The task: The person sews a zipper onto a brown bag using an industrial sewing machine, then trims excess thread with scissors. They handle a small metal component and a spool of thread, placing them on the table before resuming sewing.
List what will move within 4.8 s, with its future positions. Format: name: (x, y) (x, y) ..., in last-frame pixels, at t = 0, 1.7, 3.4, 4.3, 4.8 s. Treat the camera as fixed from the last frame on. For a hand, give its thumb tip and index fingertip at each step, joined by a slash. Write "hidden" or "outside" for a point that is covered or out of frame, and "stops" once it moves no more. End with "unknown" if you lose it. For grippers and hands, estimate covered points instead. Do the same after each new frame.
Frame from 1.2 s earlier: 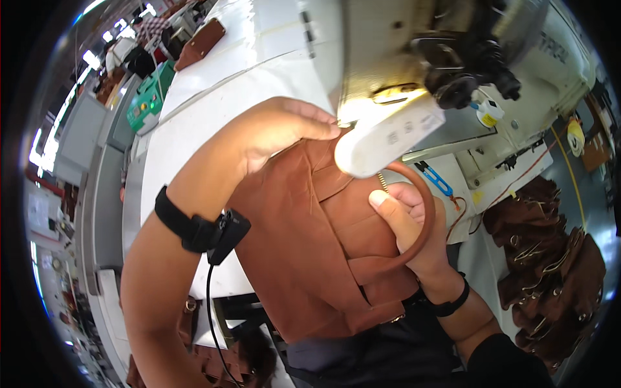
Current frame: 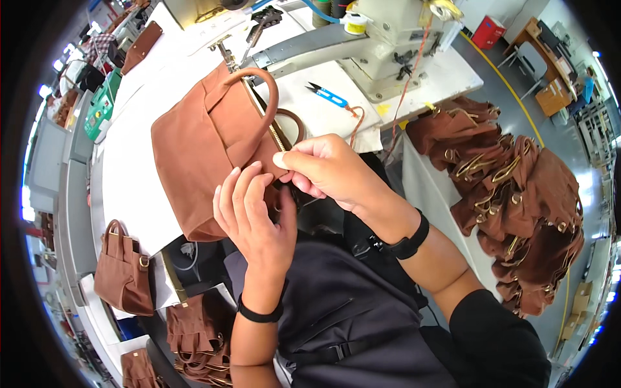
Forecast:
brown zippered handbag: (218, 155) (222, 142) (199, 112) (227, 130) (226, 133)
left hand: (282, 191)/(266, 173) (263, 189)/(265, 180) (277, 146)/(282, 116) (280, 203)/(238, 132) (285, 200)/(242, 126)
right hand: (278, 156)/(282, 176) (268, 164)/(281, 185) (267, 172)/(271, 187) (269, 180)/(277, 207) (271, 183)/(279, 204)

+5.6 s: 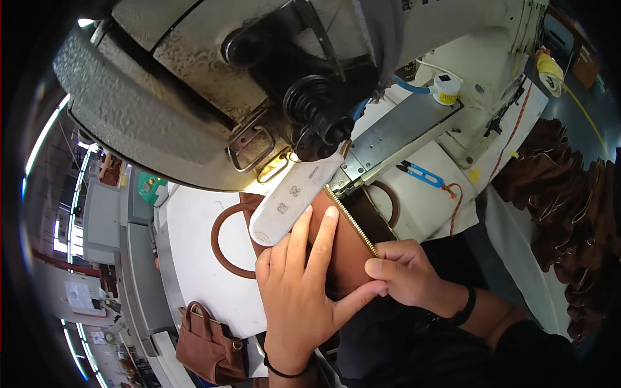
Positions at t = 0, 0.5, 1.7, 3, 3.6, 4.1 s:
brown zippered handbag: (335, 242) (332, 238) (257, 202) (265, 208) (249, 225) (245, 227)
left hand: (385, 291)/(329, 216) (379, 281)/(323, 208) (339, 222)/(315, 204) (337, 257)/(312, 251) (312, 223)/(309, 209) (312, 224)/(319, 209)
right hand: (368, 266)/(382, 288) (363, 254)/(378, 278) (330, 203)/(338, 227) (345, 188)/(341, 206) (328, 206)/(330, 217) (333, 202)/(330, 217)

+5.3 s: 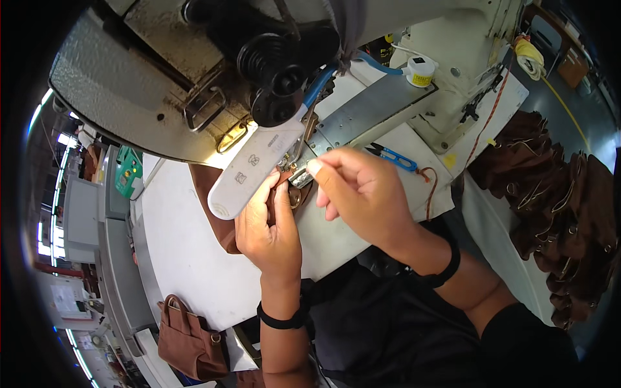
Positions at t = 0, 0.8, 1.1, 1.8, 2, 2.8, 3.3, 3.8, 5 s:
brown zippered handbag: (218, 213) (221, 212) (219, 195) (218, 208) (217, 200) (225, 183) (213, 177) (204, 188) (222, 208)
blue thread snips: (394, 158) (394, 158) (394, 158) (394, 158) (394, 158) (394, 158) (394, 158) (394, 158) (311, 212)
left hand: (278, 187)/(276, 175) (281, 183)/(278, 176) (282, 187)/(279, 180) (279, 187)/(268, 171) (281, 184)/(270, 170) (287, 180)/(273, 161) (243, 207)/(242, 185) (345, 276)/(339, 263) (262, 276)/(244, 263)
right hand: (310, 169)/(308, 175) (389, 141)/(374, 113) unknown

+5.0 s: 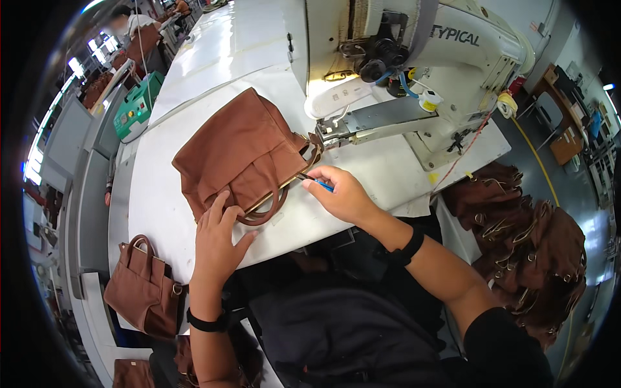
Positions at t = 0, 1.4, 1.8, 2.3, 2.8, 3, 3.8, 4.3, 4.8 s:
brown zippered handbag: (243, 155) (231, 140) stops
blue thread snips: (318, 182) (378, 163) (373, 164) (374, 161) (372, 162) (371, 162) (373, 163) (379, 155) (392, 157)
curved metal hook cover: (331, 143) (332, 138) (285, 189) (322, 178) (328, 182) stops
small metal bobbin case: hidden hidden (326, 141) (326, 141) (326, 141) (326, 141) (322, 141) (323, 142) (315, 199)
left hand: (251, 232)/(240, 214) (346, 146)/(323, 138) (300, 202)/(288, 184) (332, 187)/(320, 166) (310, 152)/(306, 139) (314, 151)/(310, 143) (318, 149)/(313, 141) (313, 145)/(309, 141) (303, 204)/(303, 194)
right hand: (306, 183)/(310, 179) (373, 167)/(376, 156) (370, 167)/(373, 156) (371, 165)/(374, 155) (370, 166)/(373, 156) (369, 165)/(372, 155) (370, 166)/(373, 156) (377, 157)/(380, 146) (353, 202)/(339, 193)

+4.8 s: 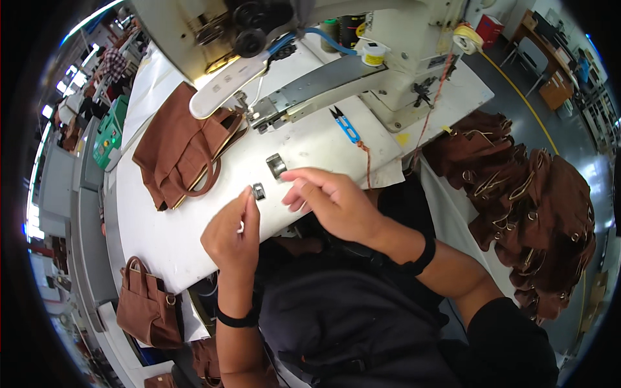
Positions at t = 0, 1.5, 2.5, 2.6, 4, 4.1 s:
small metal bobbin case: (258, 192) (322, 233) (251, 205) (247, 206) hidden hidden
left hand: (249, 199)/(245, 190) (323, 245)/(317, 223) (253, 211)/(248, 204) (252, 211)/(247, 209) (241, 213)/(229, 207) (239, 216)/(228, 210)
right hand: (298, 187)/(285, 180) (333, 224)/(318, 223) (449, 70)/(446, 74) (442, 65)/(439, 69) (401, 34)/(413, 37) (396, 36)/(407, 39)

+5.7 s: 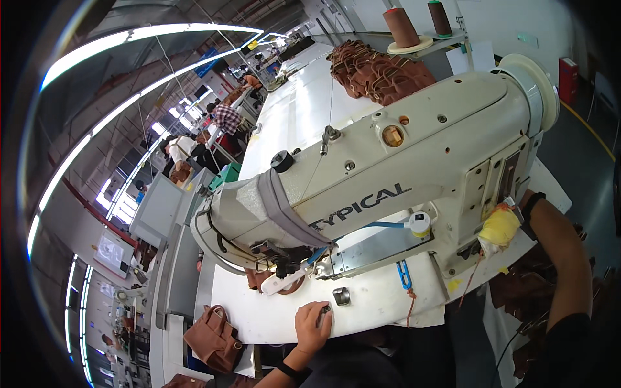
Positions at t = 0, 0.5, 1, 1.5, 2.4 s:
right hand: (514, 151)/(502, 166) (516, 153)/(503, 163) (513, 150)/(501, 155) (516, 150)/(507, 151) (541, 169)/(536, 168)

